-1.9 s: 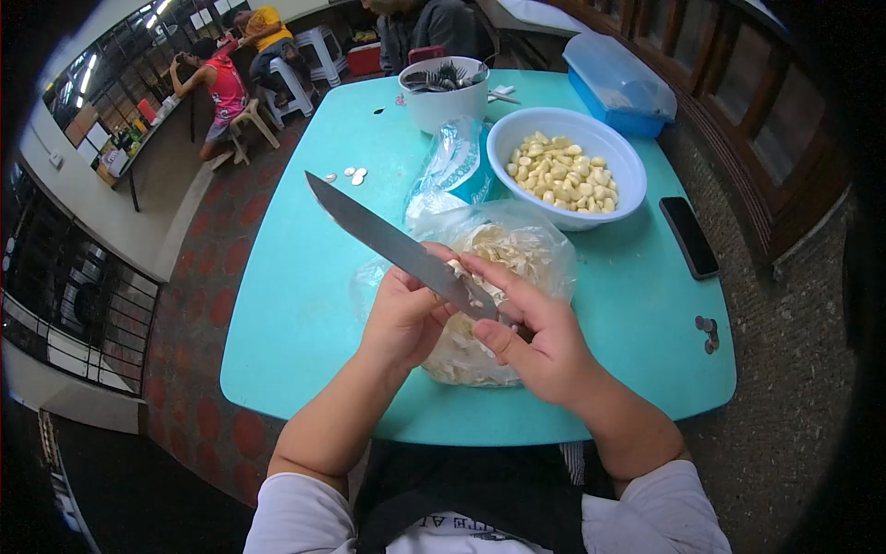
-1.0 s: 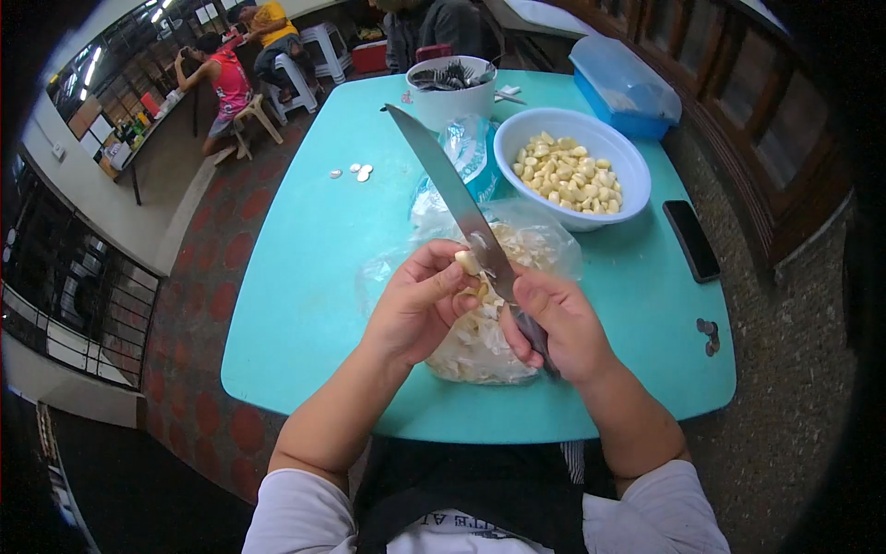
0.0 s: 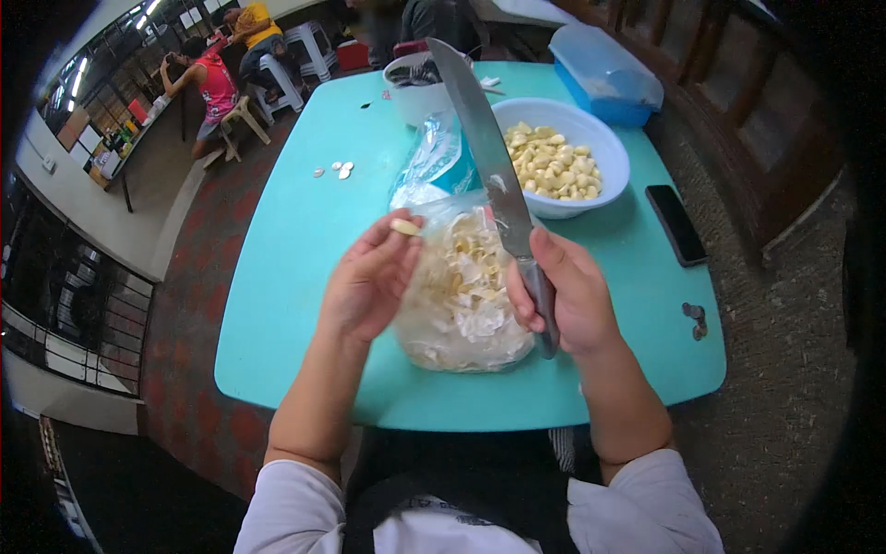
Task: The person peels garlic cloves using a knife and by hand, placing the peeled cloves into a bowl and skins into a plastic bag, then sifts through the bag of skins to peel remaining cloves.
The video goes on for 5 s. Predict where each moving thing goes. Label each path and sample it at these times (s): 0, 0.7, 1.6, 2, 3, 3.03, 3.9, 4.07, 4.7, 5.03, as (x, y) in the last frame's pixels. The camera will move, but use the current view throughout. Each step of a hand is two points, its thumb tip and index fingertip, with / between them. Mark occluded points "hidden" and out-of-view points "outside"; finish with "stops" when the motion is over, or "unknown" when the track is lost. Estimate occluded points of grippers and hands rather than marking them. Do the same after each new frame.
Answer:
large kitchen knife: (508, 201) (553, 196) (645, 271) (633, 309) (627, 304) stops
left hand: (392, 232)/(403, 213) (503, 129)/(506, 126) (493, 306)/(509, 289) (474, 293)/(485, 272) (310, 211)/(309, 187) (306, 211)/(304, 185) (307, 209)/(314, 200) (305, 210)/(310, 200) (294, 211)/(298, 201) (297, 212)/(304, 202)
right hand: (543, 220)/(499, 255) (605, 190)/(584, 267) (658, 312)/(693, 261) (654, 347)/(672, 294) (561, 183)/(559, 159) (551, 183)/(550, 155) (533, 193)/(525, 148) (531, 196)/(532, 153) (565, 151)/(557, 132) (557, 147)/(558, 129)

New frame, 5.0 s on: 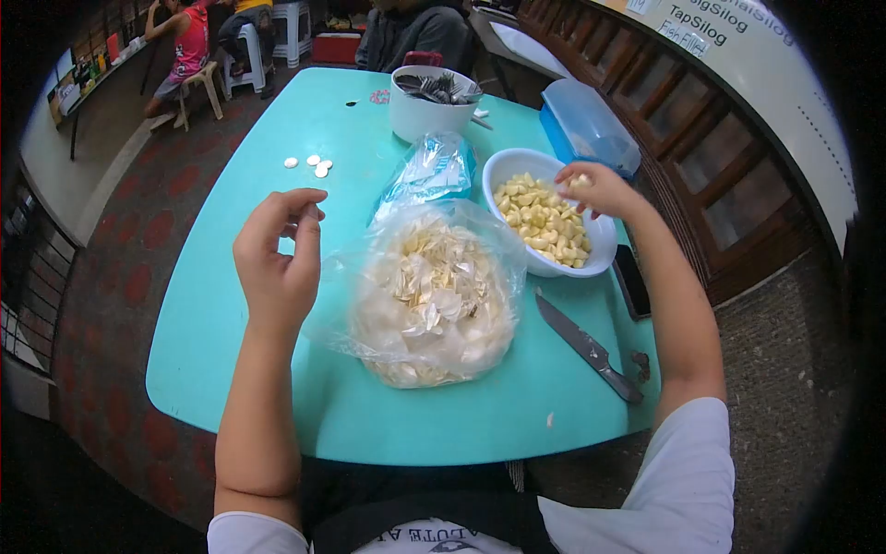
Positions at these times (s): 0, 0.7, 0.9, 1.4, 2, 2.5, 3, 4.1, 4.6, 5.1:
clear plastic bag of garlic skins: (433, 295) (433, 295) (433, 295) (435, 293) (442, 298) (480, 338) (460, 338) (477, 331) stops
handful of peeled garlic cloves: (577, 183) (547, 226) (572, 183) hidden hidden hidden hidden hidden hidden hidden
left hand: (310, 210)/(321, 200) (314, 214)/(325, 203) (318, 214)/(330, 205) (373, 279)/(356, 230) (276, 260)/(267, 229) (207, 362)/(233, 343) (219, 419)/(337, 396) (241, 421)/(383, 406) (258, 418)/(401, 406) (257, 412)/(418, 394)
right hand: (559, 200)/(558, 182) (538, 235)/(539, 217) (569, 170)/(566, 165) (529, 197)/(529, 171) (400, 320)/(385, 304) (463, 344)/(433, 317) (489, 347)/(478, 321) (459, 362)/(441, 347) (453, 384)/(442, 366) (448, 364)/(437, 357)

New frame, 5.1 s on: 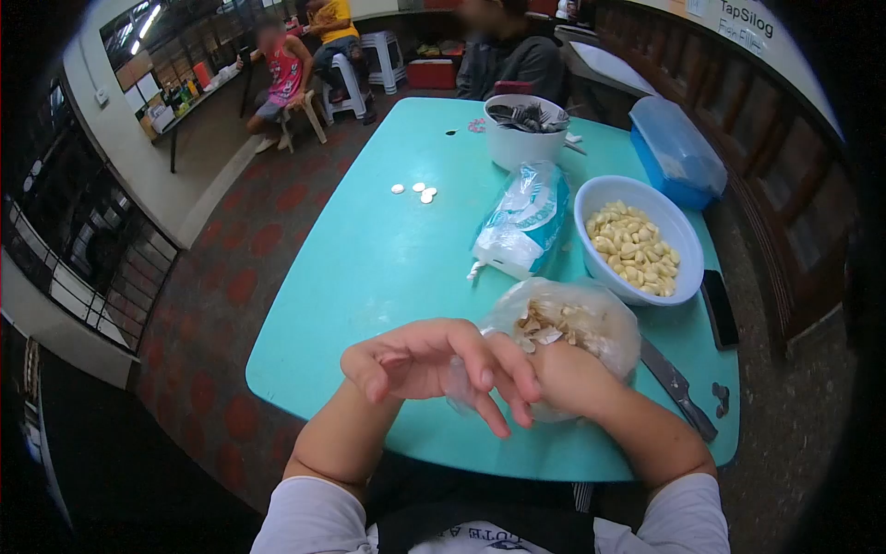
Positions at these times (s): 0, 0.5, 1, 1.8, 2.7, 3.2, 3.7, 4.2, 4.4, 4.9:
clear plastic bag of garlic skins: (558, 343) (577, 350) (589, 343) stops
left hand: (352, 383)/(480, 384) (358, 382)/(481, 375) (394, 387)/(478, 375) (405, 404)/(477, 409) (410, 400)/(484, 404) (381, 394)/(489, 401) (411, 402)/(486, 400) (411, 403)/(486, 407) (387, 397)/(495, 412) (411, 403)/(486, 407)
right hand: (531, 381)/(523, 374) (579, 371)/(556, 349) (570, 342)/(555, 314) (562, 377)/(556, 369) (536, 401)/(541, 399) (564, 370)/(551, 355) (535, 394)/(528, 381) (570, 372)/(556, 339) (577, 367)/(546, 320) (571, 334)/(551, 323)

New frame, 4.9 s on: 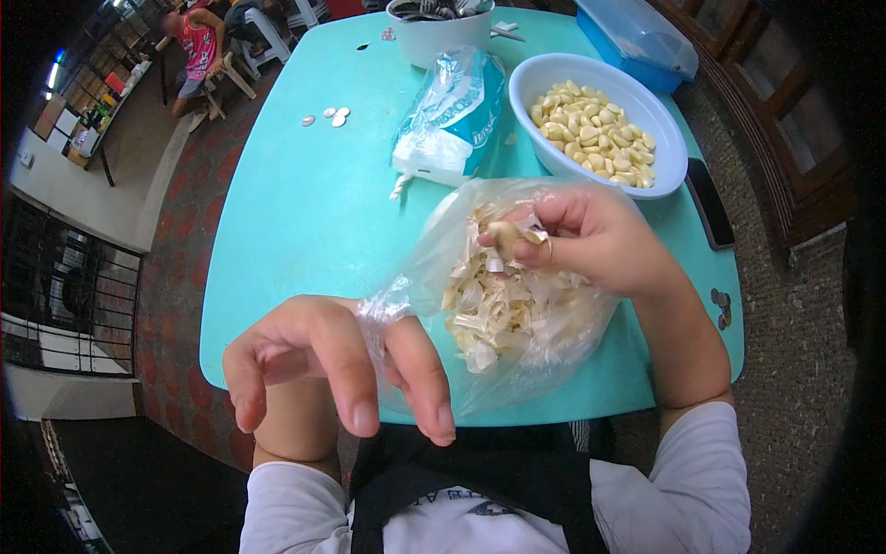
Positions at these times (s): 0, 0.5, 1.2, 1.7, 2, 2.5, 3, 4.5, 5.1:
clear plastic bag of garlic skins: (515, 288) (516, 284) (527, 277) (526, 280) (526, 277) (530, 269) (542, 265) (450, 323) (466, 328)
piece of garlic husk: hidden hidden hidden (489, 295) (501, 262) (509, 253) hidden hidden hidden
left hand: (247, 424)/(337, 425) (252, 425)/(342, 425) (254, 430)/(346, 437) (251, 430)/(343, 439) (254, 432)/(338, 436) (207, 344)/(277, 333) (222, 345)/(288, 347) (216, 387)/(341, 355) (230, 380)/(357, 346)
right hand: (514, 255)/(484, 242) (552, 234)/(542, 201) (496, 304)/(483, 280) (508, 296)/(482, 275) (521, 263)/(492, 249) (531, 231)/(480, 234) (503, 290)/(466, 269) (506, 264)/(475, 238) (497, 281)/(489, 272)

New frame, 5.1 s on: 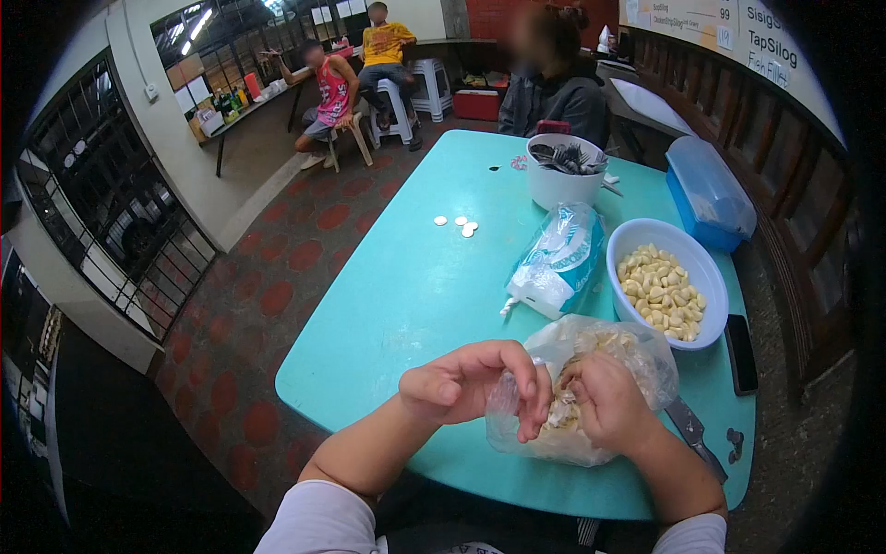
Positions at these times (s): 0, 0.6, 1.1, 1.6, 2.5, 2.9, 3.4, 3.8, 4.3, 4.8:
clear plastic bag of garlic skins: (586, 388) (588, 386) (587, 387) (588, 386) (638, 395) (627, 389) (610, 392) (556, 391) (555, 414) (569, 402)
left hand: (434, 391)/(523, 391) (434, 401)/(522, 403) (435, 403)/(523, 408) (434, 408)/(527, 411) (455, 451)/(534, 452) (445, 456)/(530, 459) (430, 464)/(527, 471) (399, 435)/(512, 465) (410, 471)/(503, 506) (385, 415)/(467, 440)
right hand: (575, 388)/(572, 381) (564, 405)/(581, 406) (554, 414)/(574, 409) (566, 406)/(593, 413) (708, 374)/(715, 353) (692, 403)/(697, 393) (550, 451)/(551, 436) (539, 403)/(561, 371) (534, 415)/(555, 396) (546, 408)/(554, 350)

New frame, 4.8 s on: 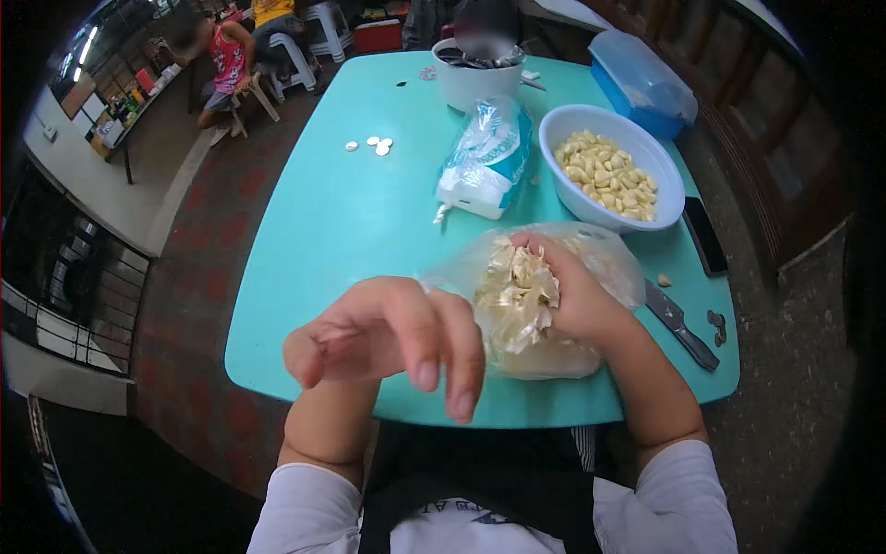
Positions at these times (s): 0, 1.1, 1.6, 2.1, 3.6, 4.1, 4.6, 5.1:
clear plastic bag of garlic skins: (543, 298) (568, 268) (570, 271) (570, 299) (548, 293) stops
partial white garlic bulb: hidden hidden hidden hidden (520, 245) (552, 265) (578, 283) (563, 262)
left hand: (299, 375)/(416, 382) (461, 385)/(477, 371) (461, 385)/(484, 366) (401, 297)/(432, 271) (512, 261)/(510, 235) (533, 274)/(547, 256) (539, 289)/(566, 278) (538, 274)/(541, 252)
right hand: (511, 315)/(503, 247) (538, 293)/(515, 279) (537, 326)/(524, 313) (506, 285)/(492, 258) (568, 298)/(560, 281) (582, 289)/(575, 276) (594, 277)/(565, 250) (577, 290)/(572, 234)

